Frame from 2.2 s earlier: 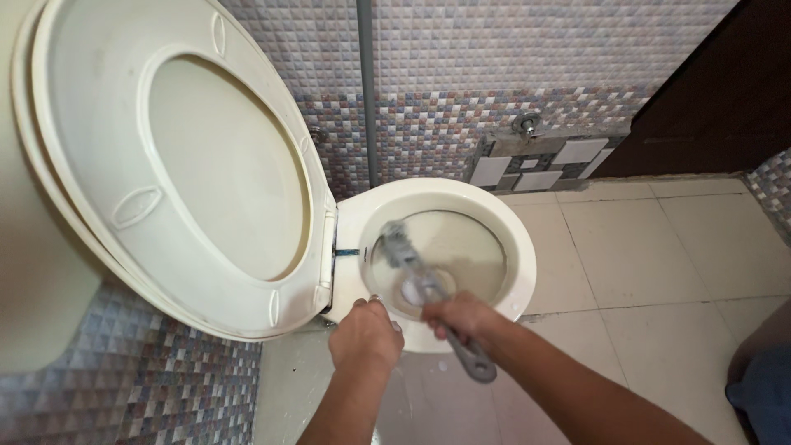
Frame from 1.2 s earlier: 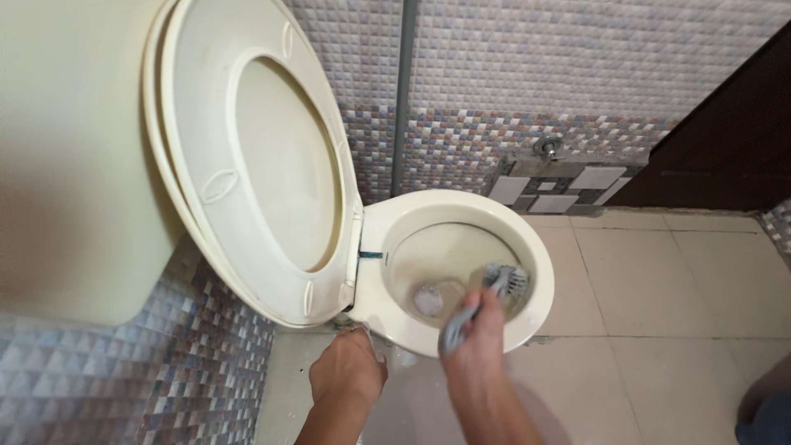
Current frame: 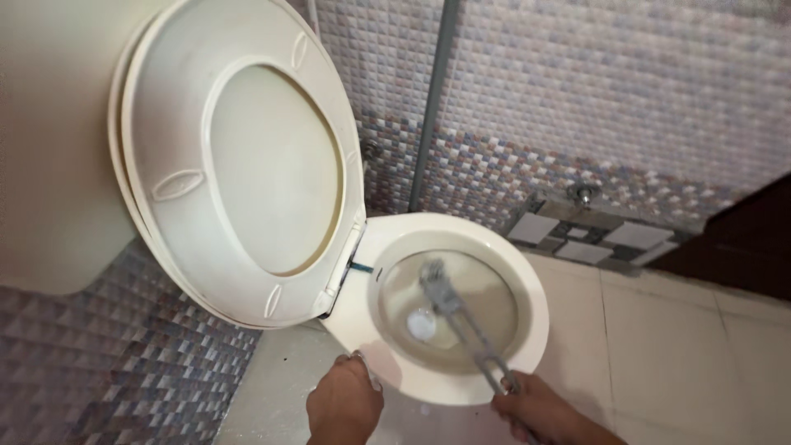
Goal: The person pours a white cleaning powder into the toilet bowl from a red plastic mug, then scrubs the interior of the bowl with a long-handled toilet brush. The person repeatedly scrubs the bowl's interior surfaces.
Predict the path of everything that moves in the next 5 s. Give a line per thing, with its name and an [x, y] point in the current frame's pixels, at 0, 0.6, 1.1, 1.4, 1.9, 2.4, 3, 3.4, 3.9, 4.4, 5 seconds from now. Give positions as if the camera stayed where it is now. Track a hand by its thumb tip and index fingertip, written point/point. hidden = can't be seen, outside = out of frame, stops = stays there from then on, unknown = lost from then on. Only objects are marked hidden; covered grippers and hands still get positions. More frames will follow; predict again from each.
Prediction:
gray long-handled toilet brush: [472, 339] [491, 339] [498, 328] [529, 315] [473, 321] [457, 337] [463, 329] [509, 306] [498, 215] [524, 227] [511, 277]
left hand: [374, 381]/[360, 366] [393, 394]/[375, 382] [392, 392]/[374, 380] [392, 390]/[373, 374] [386, 381]/[372, 366] [395, 374]/[382, 357] [436, 366]/[410, 353] [436, 389]/[410, 377] [443, 404]/[411, 391] [430, 415]/[397, 402] [445, 380]/[418, 362]
right hand: [493, 395]/[501, 395] [516, 367]/[521, 357] [533, 358]/[526, 345] [606, 305]/[576, 301] [494, 364]/[504, 355] [484, 389]/[486, 379] [471, 358]/[479, 354] [560, 303]/[534, 296] [508, 199]/[504, 195] [530, 202]/[526, 201] [560, 237]/[533, 240]

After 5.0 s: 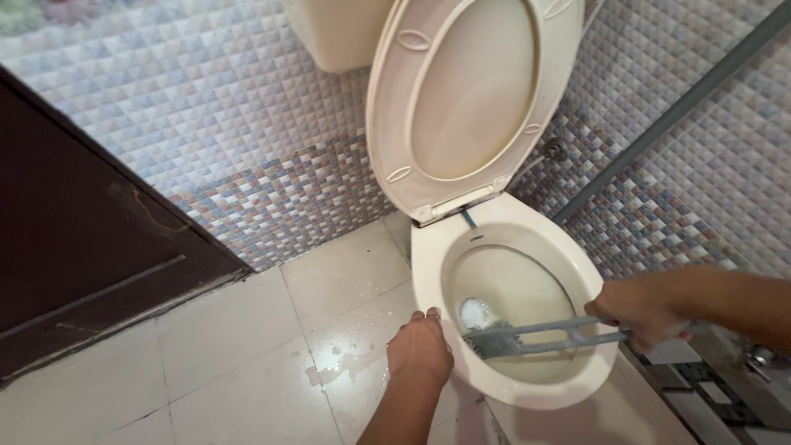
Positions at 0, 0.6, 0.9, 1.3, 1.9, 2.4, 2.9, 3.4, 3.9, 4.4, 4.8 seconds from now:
gray long-handled toilet brush: [564, 335] [574, 342] [580, 346] [600, 333] [603, 306] [518, 329] [493, 356] [486, 349] [506, 364] [518, 407] [523, 371]
left hand: [436, 346]/[430, 318] [447, 340]/[441, 309] [446, 343]/[441, 310] [442, 344]/[436, 311] [444, 344]/[439, 311] [433, 347]/[430, 315] [429, 335]/[434, 303] [406, 337]/[418, 309] [401, 338]/[410, 308] [407, 338]/[418, 312] [431, 353]/[425, 309]
right hand: [647, 344]/[617, 326] [648, 353]/[622, 336] [663, 350]/[633, 340] [652, 317]/[639, 312] [648, 301]/[630, 301] [529, 376]/[540, 376] [532, 430]/[532, 399] [482, 387]/[490, 393] [484, 386]/[488, 398] outside/[559, 435] [569, 430]/[561, 394]

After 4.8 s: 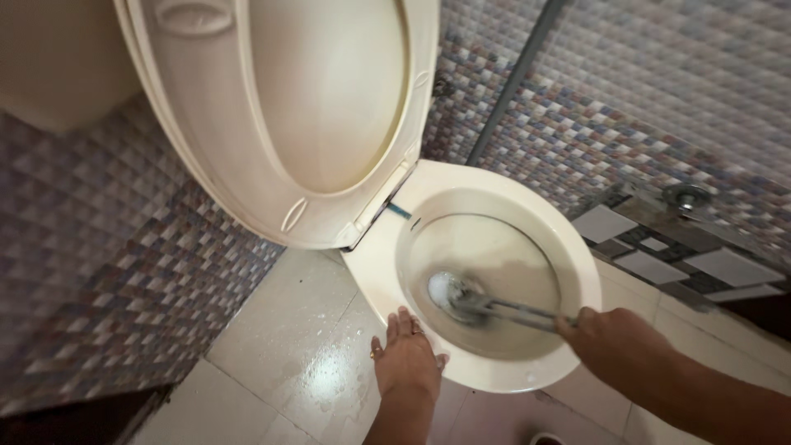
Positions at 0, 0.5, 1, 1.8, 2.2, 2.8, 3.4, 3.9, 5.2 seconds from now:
gray long-handled toilet brush: [529, 316] [488, 290] [486, 280] [502, 284] [502, 267] [478, 271] [514, 290] [535, 226] [583, 240]
left hand: [443, 359]/[411, 316] [462, 354]/[410, 308] [475, 353]/[406, 306] [490, 361]/[413, 312] [506, 357]/[420, 312] [518, 361]/[431, 322] [520, 373]/[447, 333] [548, 413]/[475, 378] [569, 395]/[508, 365]
right hand: [596, 348]/[572, 319] [519, 301]/[510, 294] [524, 291]/[513, 280] [565, 282]/[528, 265] [530, 268]/[515, 269] [488, 273]/[486, 271] [571, 287]/[541, 286] [578, 224]/[549, 228] [649, 196]/[599, 206]

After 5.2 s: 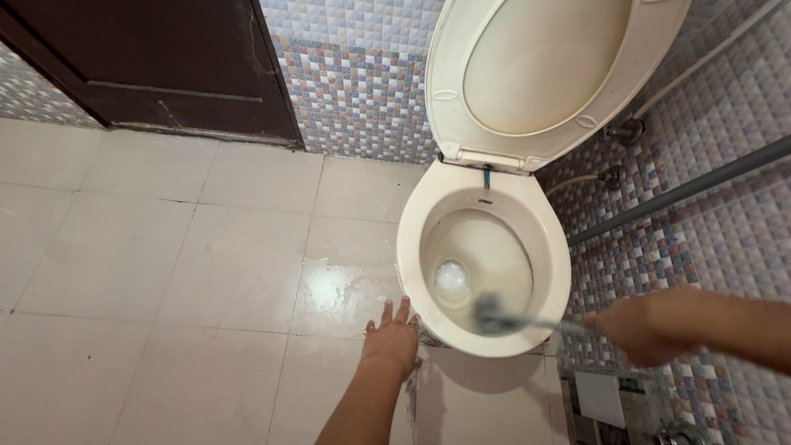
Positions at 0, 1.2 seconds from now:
gray long-handled toilet brush: [550, 325] [487, 302]
right hand: [627, 347]/[590, 325] [510, 336]/[498, 322]

